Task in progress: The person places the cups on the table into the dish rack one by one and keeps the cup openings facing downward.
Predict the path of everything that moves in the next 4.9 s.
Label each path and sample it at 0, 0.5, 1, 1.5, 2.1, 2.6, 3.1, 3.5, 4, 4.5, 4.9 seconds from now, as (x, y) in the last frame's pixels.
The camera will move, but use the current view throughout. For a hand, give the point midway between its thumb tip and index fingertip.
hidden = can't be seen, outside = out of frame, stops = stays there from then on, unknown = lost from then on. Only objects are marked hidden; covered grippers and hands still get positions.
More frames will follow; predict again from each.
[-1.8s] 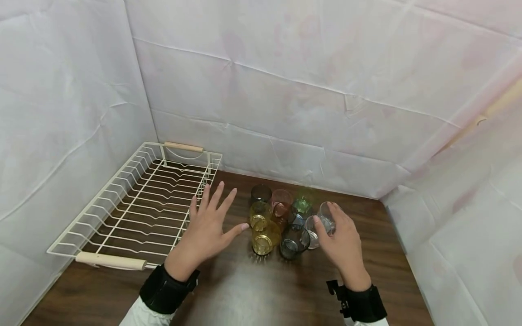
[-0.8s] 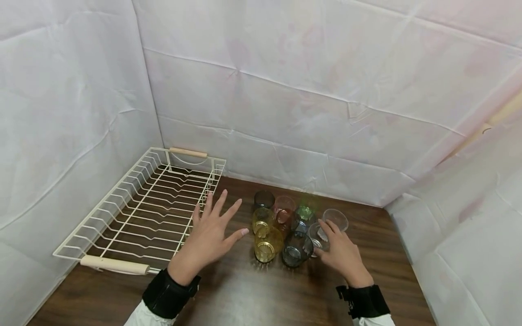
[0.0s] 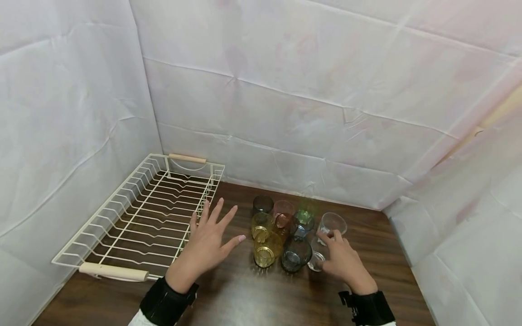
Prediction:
tall clear glass: (318, 253) (318, 254) (323, 254) (335, 245) (323, 234) (328, 234) (322, 235) (318, 235) (310, 233) stops
right hand: (317, 250) (317, 252) (323, 251) (336, 244) (336, 234) (338, 238) (333, 238) (329, 239) (320, 236) stops

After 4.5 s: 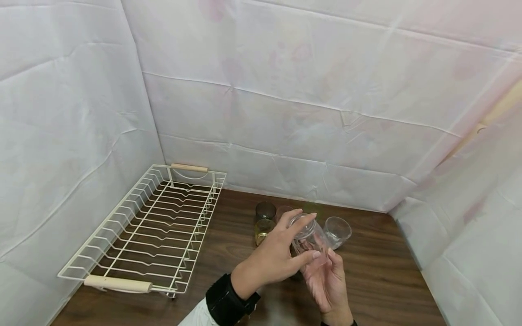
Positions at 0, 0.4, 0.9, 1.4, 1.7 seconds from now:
tall clear glass: (310, 238) (309, 240) (307, 239) (302, 235) (282, 217)
left hand: (317, 235) (316, 233) (315, 234) (308, 227) (285, 208)

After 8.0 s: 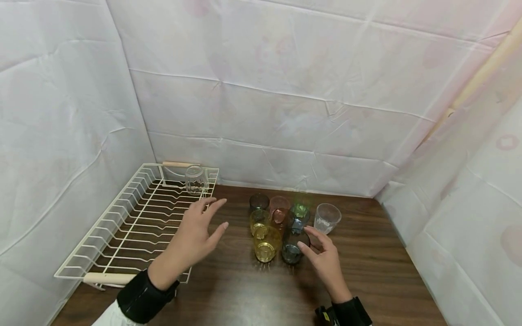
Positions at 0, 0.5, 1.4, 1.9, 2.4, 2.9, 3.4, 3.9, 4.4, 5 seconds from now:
smoky gray glass: (295, 247) (295, 247) (293, 247) (293, 247) (294, 248) (302, 246) (307, 240) (308, 238) stops

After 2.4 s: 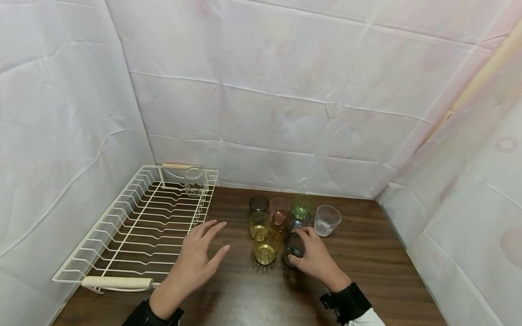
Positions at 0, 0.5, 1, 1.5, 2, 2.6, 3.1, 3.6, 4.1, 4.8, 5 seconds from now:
smoky gray glass: (294, 250) (302, 248) (307, 242) (308, 240) (307, 238) (306, 239) (302, 241) (299, 241) (291, 242) (288, 245) (287, 245)
left hand: (225, 237) (224, 238) (225, 234) (225, 234) (226, 237) (228, 238) (230, 240) (241, 237) (290, 241) (296, 245) (296, 246)
right hand: (291, 245) (304, 239) (321, 233) (320, 233) (317, 234) (314, 234) (310, 235) (307, 236) (299, 239) stops

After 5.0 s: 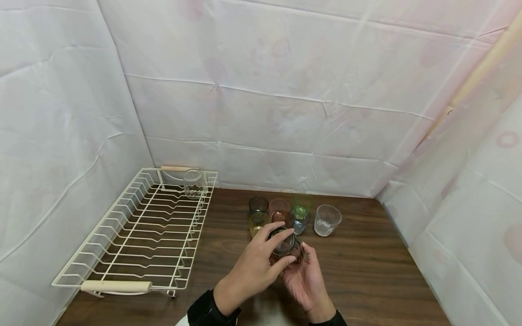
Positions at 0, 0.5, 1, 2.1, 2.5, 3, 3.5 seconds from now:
smoky gray glass: (286, 246) (285, 246) (278, 247) (210, 217) (198, 208) (191, 198) (190, 196)
left hand: (294, 247) (294, 248) (287, 249) (213, 208) (199, 200) (191, 192) (189, 189)
right hand: (294, 241) (295, 244) (296, 247) (333, 241) (341, 239) (342, 245) (345, 247)

